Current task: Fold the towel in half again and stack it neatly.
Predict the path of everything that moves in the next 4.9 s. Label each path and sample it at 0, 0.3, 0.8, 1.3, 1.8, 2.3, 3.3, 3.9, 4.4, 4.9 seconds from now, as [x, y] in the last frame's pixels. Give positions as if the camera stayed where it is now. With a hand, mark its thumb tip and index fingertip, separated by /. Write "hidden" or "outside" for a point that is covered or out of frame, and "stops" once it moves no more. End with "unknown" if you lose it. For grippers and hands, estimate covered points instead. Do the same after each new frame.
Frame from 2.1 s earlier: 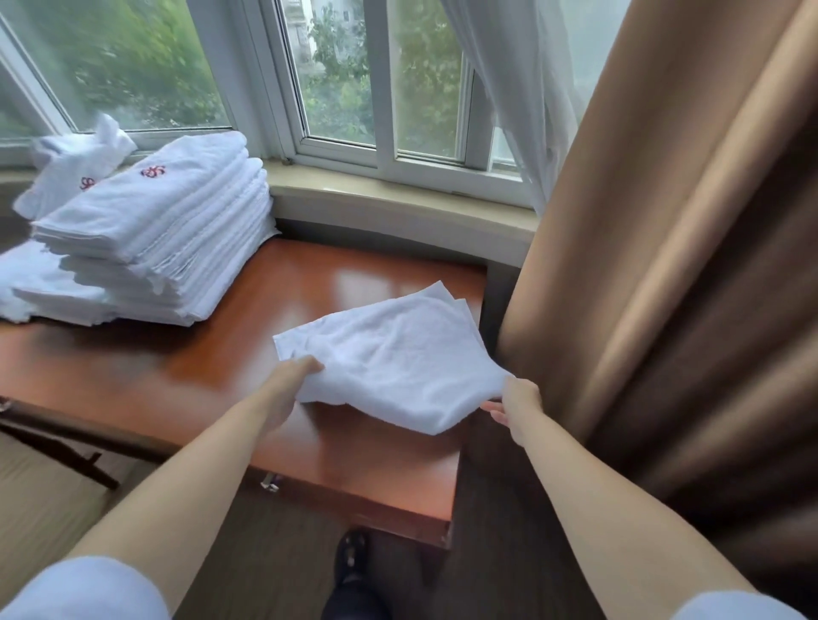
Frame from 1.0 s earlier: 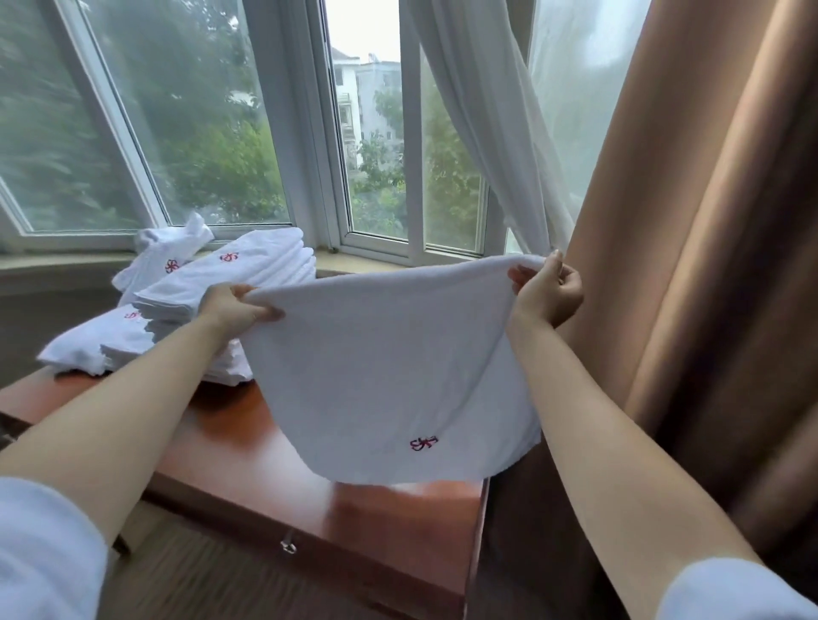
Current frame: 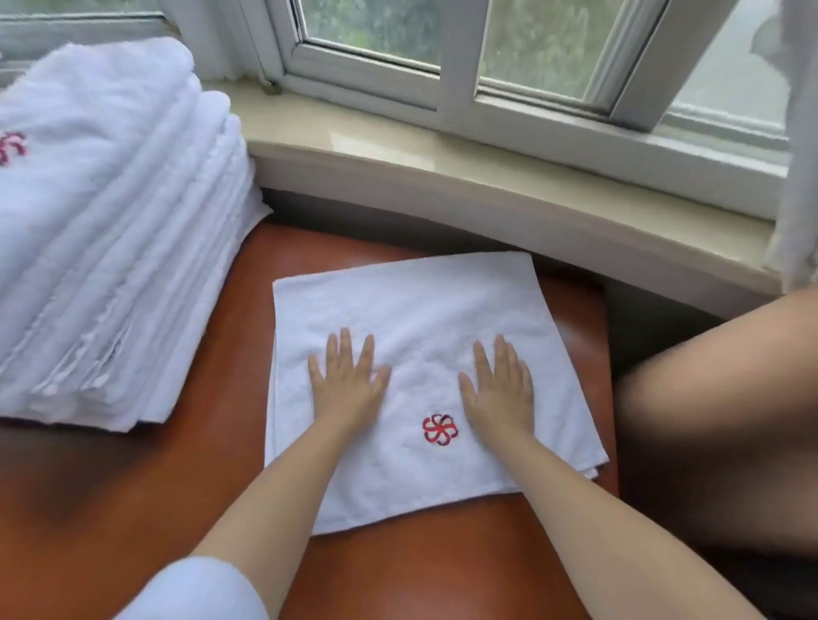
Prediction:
white towel with red flower logo: [422, 381] [422, 379] [430, 411] [435, 433] [427, 444] [435, 457] [439, 508] [486, 591] [451, 567] [402, 387]
left hand: [383, 367]/[368, 333] [385, 369]/[367, 333] [387, 443]/[366, 401] [310, 541]/[281, 527] [273, 542]/[277, 558] [298, 547]/[298, 565] [295, 619]/[288, 603] outside [95, 387]/[51, 391] [248, 378]/[234, 379]
right hand: [465, 373]/[480, 339] [464, 375]/[480, 341] [469, 412]/[481, 370] [589, 465]/[616, 460] [601, 483]/[597, 483] [598, 507]/[589, 521] [605, 547]/[593, 557] outside [767, 320]/[740, 302] [561, 375]/[555, 369]

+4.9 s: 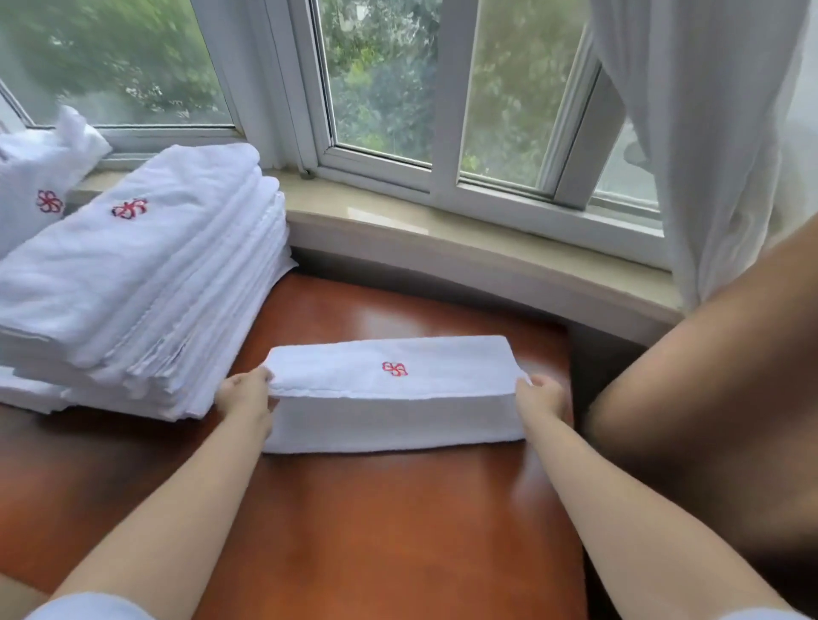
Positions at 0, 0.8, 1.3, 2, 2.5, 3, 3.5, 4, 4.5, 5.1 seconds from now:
white towel with red flower logo: [396, 390] [396, 405] [379, 426] [192, 367] [88, 322] outside outside outside outside outside
left hand: [274, 377]/[265, 376] [300, 417]/[280, 419] [305, 366]/[305, 356] [201, 260]/[217, 239] [156, 213]/[161, 200] [1, 127]/[27, 126] outside unknown
right hand: [525, 385]/[521, 381] [505, 419]/[516, 422] [459, 399]/[456, 403] [341, 310]/[356, 314] [256, 268]/[277, 277] [1, 211]/[95, 233] outside outside outside outside

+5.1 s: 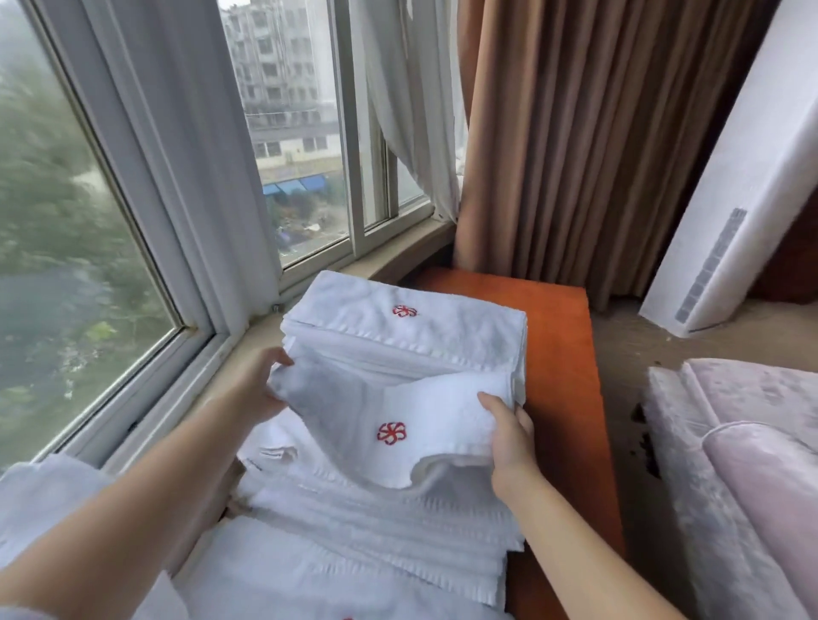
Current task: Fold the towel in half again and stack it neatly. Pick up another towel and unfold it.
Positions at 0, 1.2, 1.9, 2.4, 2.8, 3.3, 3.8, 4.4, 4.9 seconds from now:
white towel with red flower logo: [394, 424] [379, 441] [366, 438] stops
white towel with red flower logo and tag: [51, 511] [51, 511] [64, 616] [184, 546] [332, 495] [442, 522] [685, 529] [655, 403] [613, 318]
left hand: [291, 367]/[302, 362] [256, 439]/[260, 412] [126, 562]/[107, 523] [272, 372]/[261, 370] [283, 503]/[294, 430] [408, 505]/[412, 494] [629, 430]/[623, 440] [622, 348]/[620, 351] [572, 290]/[568, 291]
right hand: [477, 396]/[482, 385] [477, 457]/[492, 432] [288, 500]/[282, 495] [244, 477]/[240, 476] [374, 390]/[355, 410] [486, 407]/[454, 422] [682, 416]/[655, 425] [651, 382]/[642, 370] [615, 302]/[616, 308]

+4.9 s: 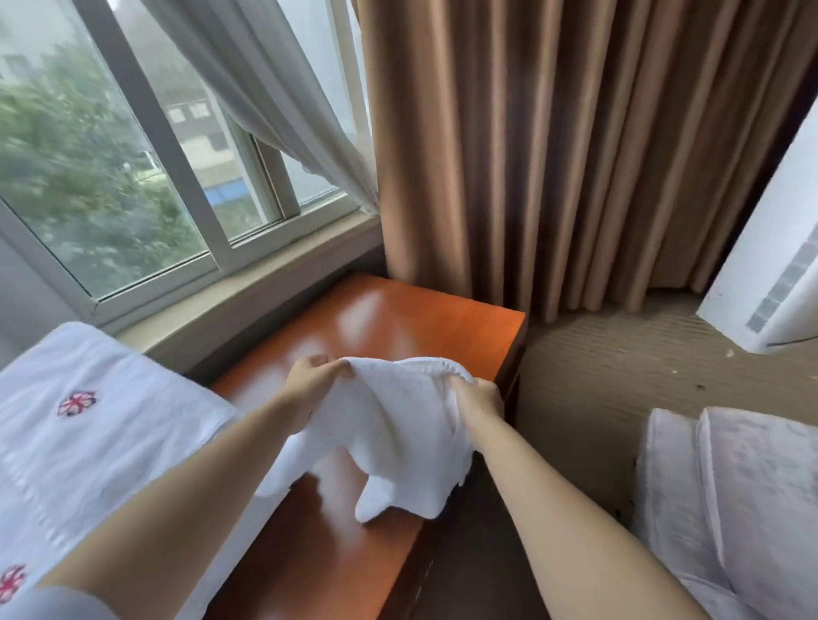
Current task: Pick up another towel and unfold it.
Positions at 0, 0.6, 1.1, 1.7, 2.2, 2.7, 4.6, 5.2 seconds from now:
white towel with red flower logo and tag: [390, 428] [408, 356] [391, 268] [384, 308] [420, 318] [409, 334] [398, 344] [336, 303]
left hand: [351, 372]/[344, 374] [342, 309]/[340, 308] [330, 249]/[334, 246] [369, 314]/[348, 342] [431, 346]/[425, 382] [403, 347]/[401, 357] [425, 356]/[399, 387] [359, 337]/[350, 325]
right hand: [455, 380]/[453, 391] [478, 297]/[478, 302] [418, 202]/[411, 205] [425, 319]/[418, 325] [440, 297]/[439, 288] [409, 297]/[407, 297] [385, 305]/[386, 310] [332, 237]/[330, 241]

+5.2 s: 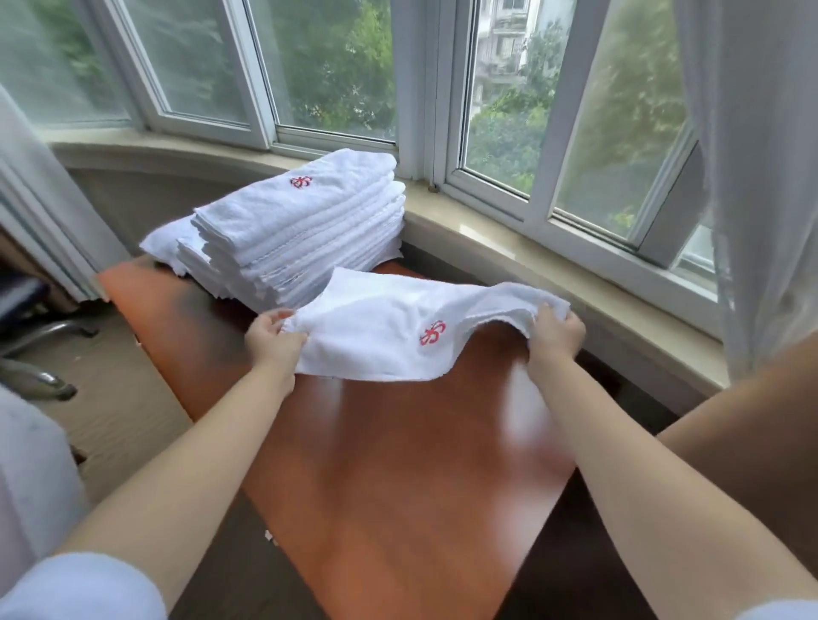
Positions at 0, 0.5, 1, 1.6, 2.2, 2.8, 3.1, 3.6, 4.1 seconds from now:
white towel with red flower logo and tag: [409, 326] [441, 477] [428, 473] [431, 438] [439, 464] [435, 463] [436, 471] [431, 506] [427, 508]
left hand: [304, 335]/[297, 314] [317, 588]/[297, 569] [328, 441]/[331, 442] [303, 464]/[305, 455] [292, 549]/[291, 542] [289, 550]/[287, 547] [290, 544]/[283, 550] [269, 599]/[255, 609] [295, 571]/[303, 589]
right hand: [544, 305]/[540, 306] [607, 531]/[599, 517] [555, 432]/[549, 430] [574, 449]/[570, 447] [570, 548]/[566, 547] [547, 556]/[528, 563] [561, 527]/[540, 511] [591, 540]/[597, 536] [550, 504]/[562, 498]

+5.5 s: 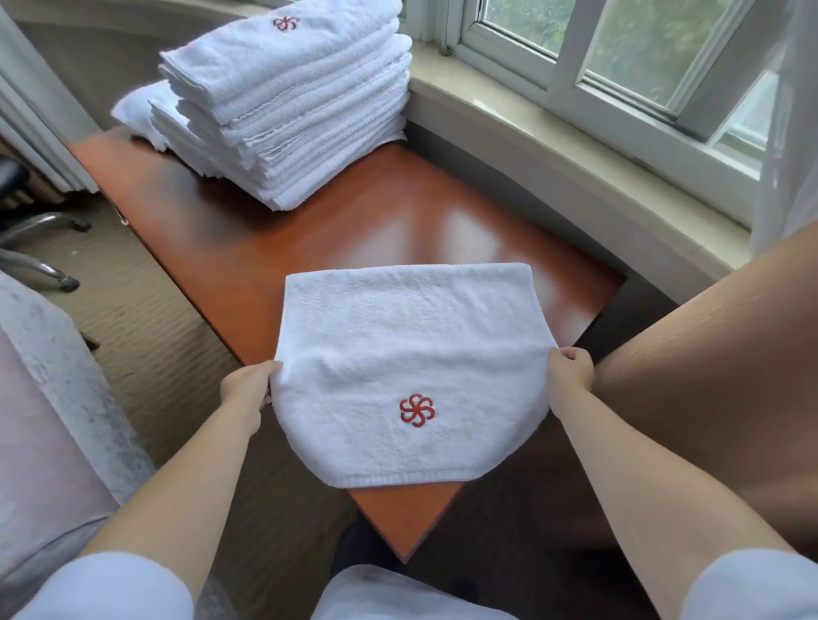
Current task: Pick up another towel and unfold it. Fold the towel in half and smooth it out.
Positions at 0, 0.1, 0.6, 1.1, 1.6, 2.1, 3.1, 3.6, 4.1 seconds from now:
white towel with red flower logo and tag: [413, 368] [411, 369] [403, 378] [399, 381] [406, 385] [399, 347] [380, 317] [380, 331] [369, 346]
left hand: [281, 360]/[276, 365] [288, 353]/[278, 360] [268, 347]/[265, 353] [274, 369]/[270, 377] [252, 352]/[255, 353] [181, 281]/[191, 310] [264, 312]/[258, 320] [283, 352]/[263, 359] [265, 333]/[260, 336]
right hand: [555, 353]/[556, 354] [551, 348]/[555, 351] [551, 343]/[551, 356] [517, 353]/[527, 365] [536, 337]/[559, 337] [579, 248]/[601, 245] [494, 284]/[508, 272] [488, 314]/[495, 316] [465, 314]/[472, 307]

